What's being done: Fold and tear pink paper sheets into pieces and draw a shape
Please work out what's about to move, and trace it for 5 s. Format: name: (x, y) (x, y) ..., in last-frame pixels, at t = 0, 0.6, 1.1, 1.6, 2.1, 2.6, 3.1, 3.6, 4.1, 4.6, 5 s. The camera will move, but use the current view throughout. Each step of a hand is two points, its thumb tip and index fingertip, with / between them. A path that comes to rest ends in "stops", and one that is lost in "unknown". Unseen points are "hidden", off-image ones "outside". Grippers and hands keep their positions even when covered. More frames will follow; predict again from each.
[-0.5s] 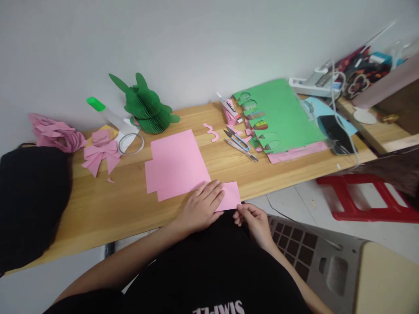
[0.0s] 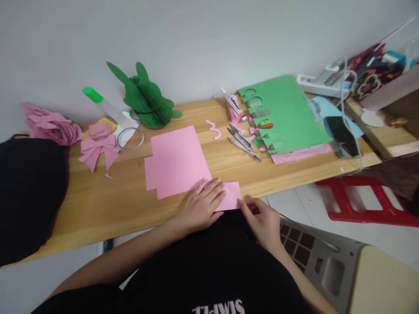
small pink paper piece: (228, 196) (227, 196) (230, 196) (233, 196) (221, 196) (222, 198) (218, 185) (190, 165) (194, 165) (195, 160) (193, 155)
left hand: (223, 212)/(224, 193) (225, 212)/(225, 190) (227, 215)/(225, 192) (240, 218)/(233, 188) (213, 217)/(207, 191) (215, 196)/(208, 193) (214, 176)/(217, 182) (173, 164)/(175, 172) (184, 162)/(185, 167) (187, 160)/(189, 169) (165, 160)/(171, 171)
right hand: (238, 199)/(242, 208) (232, 194)/(226, 184) (237, 192)/(237, 183) (237, 192)/(237, 183) (238, 192)/(238, 183) (226, 185)/(223, 184) (222, 178)/(219, 179) (209, 156)/(206, 162) (202, 156)/(198, 161) (200, 157)/(199, 159) (215, 142)/(215, 149)

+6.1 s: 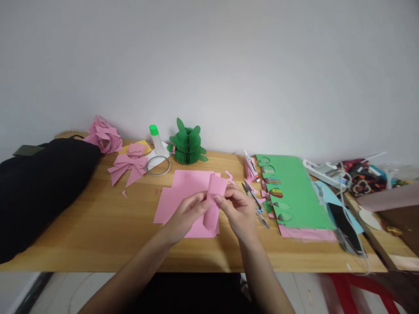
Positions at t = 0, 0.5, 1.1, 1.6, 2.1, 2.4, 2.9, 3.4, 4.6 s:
small pink paper piece: (215, 201) (210, 203) (213, 205) (213, 207) (213, 207) (214, 208) (214, 207) (217, 208) (219, 210)
left hand: (214, 200)/(221, 197) (191, 207)/(199, 197) (198, 198)/(203, 191) stops
right hand: (215, 196)/(219, 205) (224, 188)/(228, 201) (222, 193)/(227, 203) (224, 198)/(227, 207) (224, 198)/(225, 206) (222, 202)/(226, 210) (221, 202)/(226, 210) (220, 207)/(228, 214) (221, 217)/(228, 225)

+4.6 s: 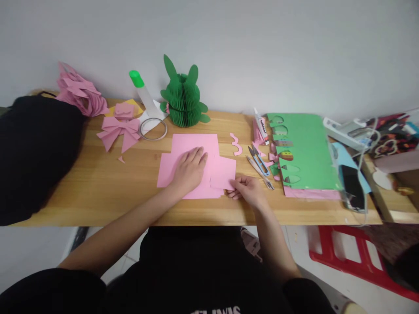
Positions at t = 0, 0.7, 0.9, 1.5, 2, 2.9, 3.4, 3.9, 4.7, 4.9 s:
small pink paper piece: (223, 174) (243, 173) (223, 159) (232, 143) hidden (220, 130) (222, 129) (222, 131) (224, 139) (225, 139)
left hand: (200, 164)/(206, 154) (186, 168)/(199, 160) (204, 156)/(215, 167) (204, 142)/(201, 161) unknown
right hand: (224, 179)/(232, 187) (255, 179)/(250, 182) (236, 171)/(233, 175) (282, 153)/(267, 143) unknown

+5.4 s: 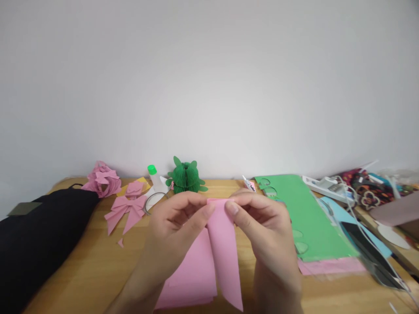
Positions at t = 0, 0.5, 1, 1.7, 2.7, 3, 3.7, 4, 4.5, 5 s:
small pink paper piece: (223, 248) (223, 249) (223, 249) (223, 249) (224, 231) (206, 237) (214, 224) (215, 221) (216, 217) (217, 231)
left hand: (210, 204)/(215, 211) (208, 202)/(211, 216) (209, 203)/(211, 219) (212, 206)/(214, 213) (221, 206)/(215, 223) (215, 206)/(204, 224) (213, 205)/(215, 214) (212, 204)/(213, 213) (208, 201)/(213, 211) (213, 215)/(218, 226)
right hand: (225, 204)/(226, 211) (226, 204)/(226, 211) (226, 203)/(226, 213) (223, 207)/(221, 219) (235, 204)/(234, 210) (225, 208)/(227, 218) (236, 203)/(237, 213) (238, 204)/(241, 212) (237, 203)/(236, 210) (229, 217)/(224, 224)

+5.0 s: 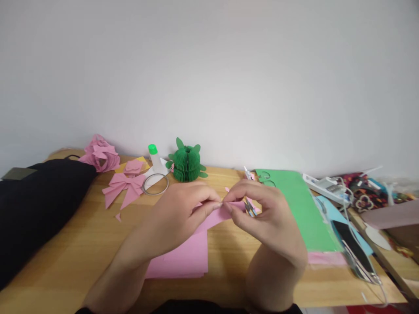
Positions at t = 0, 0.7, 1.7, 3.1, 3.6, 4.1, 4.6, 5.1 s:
small pink paper piece: (218, 215) (213, 208) (218, 214) (228, 199) (227, 208) (222, 201) (229, 199) (245, 189)
left hand: (216, 200)/(219, 210) (206, 196)/(210, 207) (213, 198)/(220, 206) (224, 199)/(228, 208) (221, 201)/(227, 212) (196, 194)/(202, 202) (217, 195)/(221, 195) (234, 194)/(233, 186)
right hand: (231, 204)/(226, 209) (248, 194)/(248, 202) (242, 198)/(242, 205) (243, 200)/(243, 207) (243, 202)/(242, 209) (265, 196)/(266, 201) (259, 186)/(257, 193) (247, 193)/(241, 207)

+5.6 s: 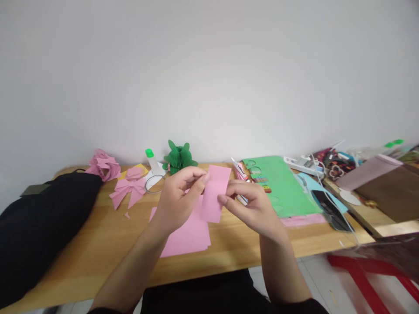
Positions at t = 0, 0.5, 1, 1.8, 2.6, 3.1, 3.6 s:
small pink paper piece: (215, 194) (223, 204) (221, 221) stops
wavy pink paper cutout: (224, 186) (224, 186) (224, 186) (223, 186) (222, 187) (216, 212) (217, 215)
left hand: (207, 175)/(209, 182) (215, 193)/(215, 192) (218, 216)/(214, 210) (214, 218)/(213, 214) (215, 229)/(215, 213) stops
right hand: (219, 197)/(223, 208) (226, 200)/(231, 211) (228, 212)/(229, 219) (226, 187)/(228, 184) (220, 190)/(224, 192) (221, 212)/(223, 212) (222, 221)/(220, 218)

